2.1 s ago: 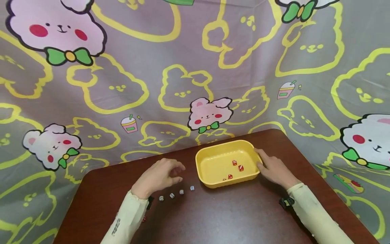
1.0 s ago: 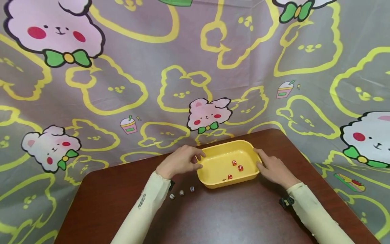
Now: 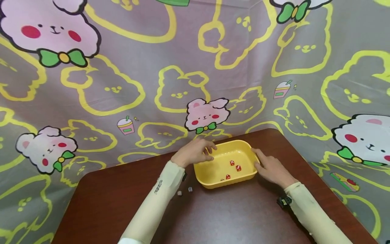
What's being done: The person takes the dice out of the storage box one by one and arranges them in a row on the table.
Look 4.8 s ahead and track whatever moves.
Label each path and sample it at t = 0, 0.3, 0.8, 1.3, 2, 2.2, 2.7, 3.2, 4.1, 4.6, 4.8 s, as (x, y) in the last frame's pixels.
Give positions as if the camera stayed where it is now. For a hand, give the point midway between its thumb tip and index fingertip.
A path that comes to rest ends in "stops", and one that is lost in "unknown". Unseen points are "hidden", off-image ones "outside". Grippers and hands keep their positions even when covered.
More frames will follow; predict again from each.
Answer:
left hand: (215, 155) (218, 154) (226, 152) (232, 154) (234, 159) (234, 160) (235, 162) (234, 164) (232, 165) stops

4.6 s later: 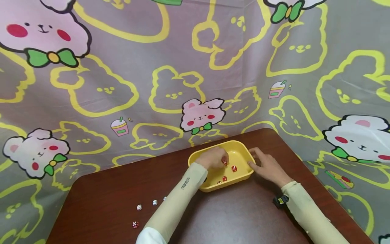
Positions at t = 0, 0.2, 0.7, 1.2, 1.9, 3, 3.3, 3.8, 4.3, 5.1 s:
red die with white dots: (225, 163) (226, 162) (224, 159) (215, 160) (198, 167) (173, 181) (167, 186) (158, 197) (155, 208) (151, 217)
left hand: (226, 165) (227, 164) (225, 161) (216, 162) (199, 169) (174, 183) (168, 188) (159, 200) (156, 211) (152, 220)

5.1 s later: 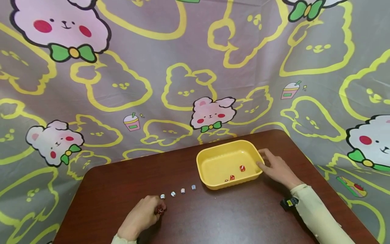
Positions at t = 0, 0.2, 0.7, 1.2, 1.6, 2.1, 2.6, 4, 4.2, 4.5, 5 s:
left hand: (161, 214) (160, 215) (160, 216) (161, 214) (162, 211) (170, 198) (188, 186) (232, 160) (235, 160) (237, 158) (243, 159)

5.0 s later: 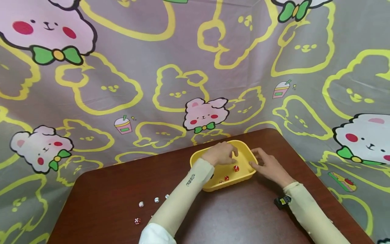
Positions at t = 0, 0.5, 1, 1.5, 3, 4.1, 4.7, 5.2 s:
red die with white dots: (236, 168) (236, 168) (237, 167) (237, 167) (231, 160) (216, 168) (203, 174) (191, 180)
left hand: (237, 159) (239, 164) (237, 169) (236, 169) (232, 164) (219, 169) (205, 176) (193, 183)

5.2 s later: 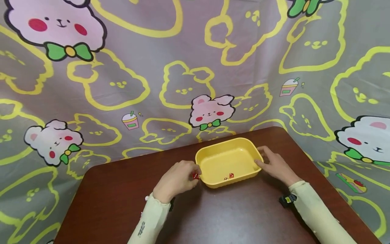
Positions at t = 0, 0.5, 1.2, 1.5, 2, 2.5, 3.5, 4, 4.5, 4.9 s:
red die with white dots: (196, 176) (187, 184) (178, 199) (179, 203) (179, 205) stops
left hand: (198, 180) (188, 188) (179, 201) (180, 205) (179, 207) (181, 208) (177, 181) (190, 172) (204, 166) (215, 165)

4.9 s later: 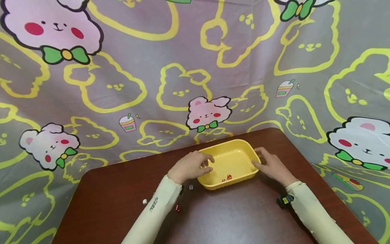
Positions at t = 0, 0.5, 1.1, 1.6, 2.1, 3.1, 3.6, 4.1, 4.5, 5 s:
red die with white dots: (224, 180) (224, 180) (224, 180) hidden hidden (224, 178) (222, 173) (220, 168) (213, 169) (204, 171)
left hand: (213, 167) (225, 170) (229, 173) (229, 176) (226, 177) (224, 175) (220, 175) (219, 173) (215, 172) (207, 175)

